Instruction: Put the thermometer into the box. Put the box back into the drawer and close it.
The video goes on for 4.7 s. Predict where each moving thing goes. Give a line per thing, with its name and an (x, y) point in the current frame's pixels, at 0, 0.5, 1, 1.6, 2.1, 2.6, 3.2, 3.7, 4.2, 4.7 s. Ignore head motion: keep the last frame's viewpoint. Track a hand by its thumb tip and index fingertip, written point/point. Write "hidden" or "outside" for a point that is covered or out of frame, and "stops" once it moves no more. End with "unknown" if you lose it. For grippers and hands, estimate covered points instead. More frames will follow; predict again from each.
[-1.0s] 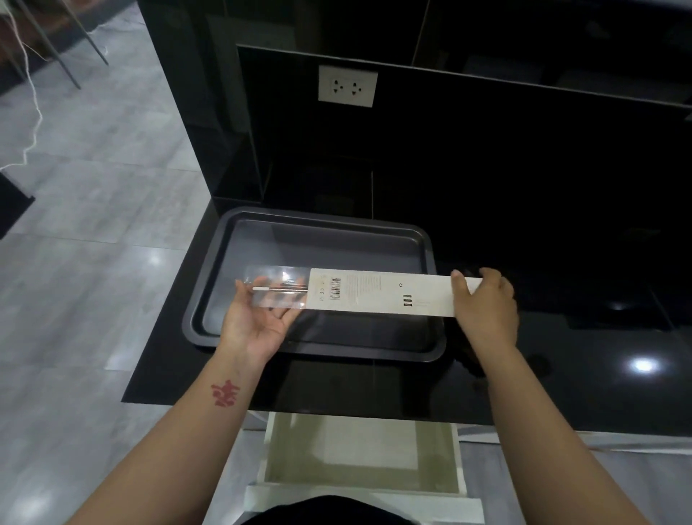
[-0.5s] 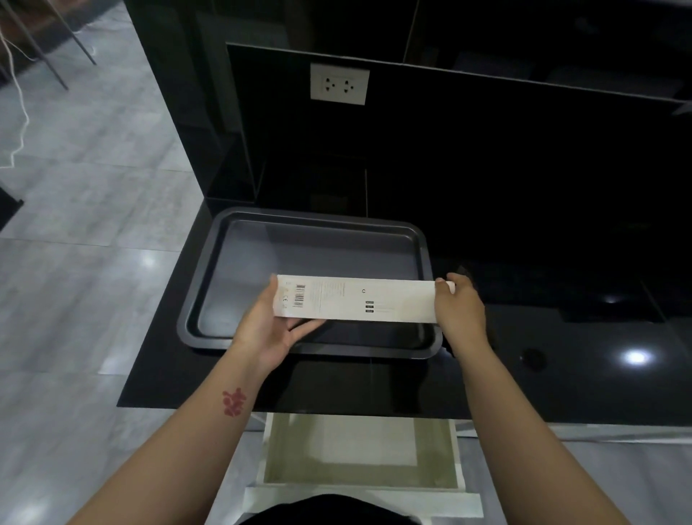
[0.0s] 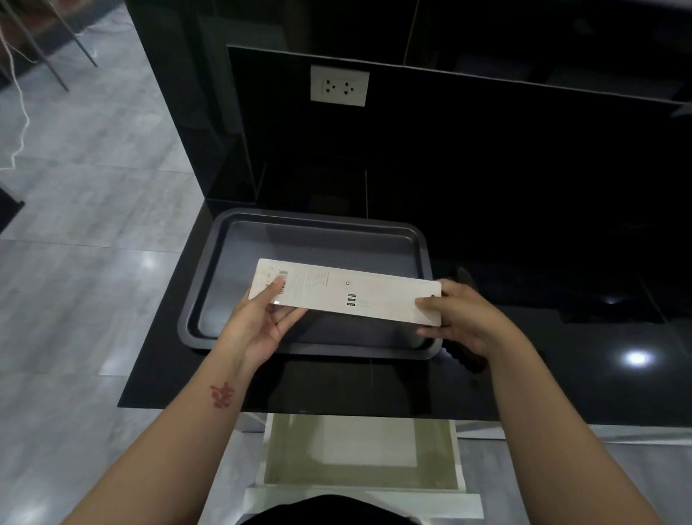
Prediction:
white thermometer box with clear cover: (346, 292) (332, 299) (342, 315) (364, 368) (358, 483) (354, 502) (347, 444) (344, 444) (342, 446) (352, 464)
left hand: (286, 281)/(288, 277) (310, 276)/(306, 265) (334, 298)/(326, 277) (314, 363)/(284, 346) (390, 496)/(360, 412) (377, 511)/(358, 454) (365, 446)/(348, 424) (367, 446)/(344, 431) (365, 449)/(342, 433) (359, 457)/(331, 438)
right hand: (414, 302)/(414, 296) (408, 338)/(391, 284) (386, 348)/(388, 295) (415, 393)/(413, 338) (416, 493)/(411, 424) (402, 523)/(396, 461) (378, 461)/(380, 414) (382, 464)/(369, 414) (364, 457)/(368, 416) (380, 460)/(385, 425)

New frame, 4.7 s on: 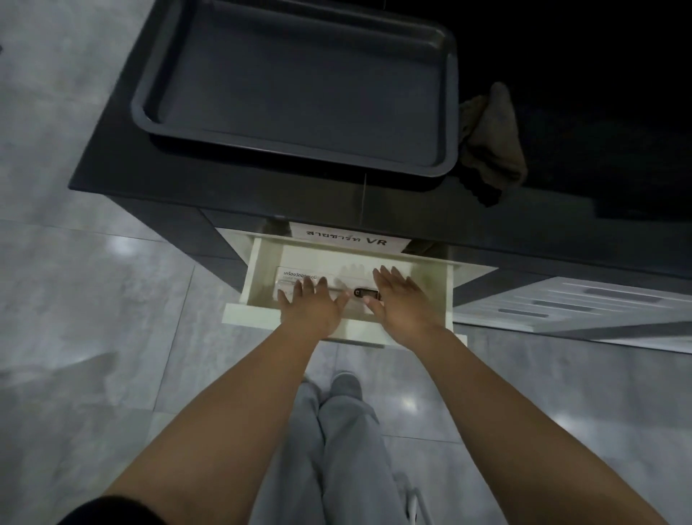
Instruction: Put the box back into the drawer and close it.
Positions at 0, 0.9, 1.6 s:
white drawer: (348, 294) (353, 294) (358, 256)
left hand: (346, 289)/(319, 276) (272, 296)/(294, 307) (276, 220)/(304, 252)
right hand: (368, 295)/(377, 268) (409, 238)/(434, 197) (400, 241)/(434, 201)

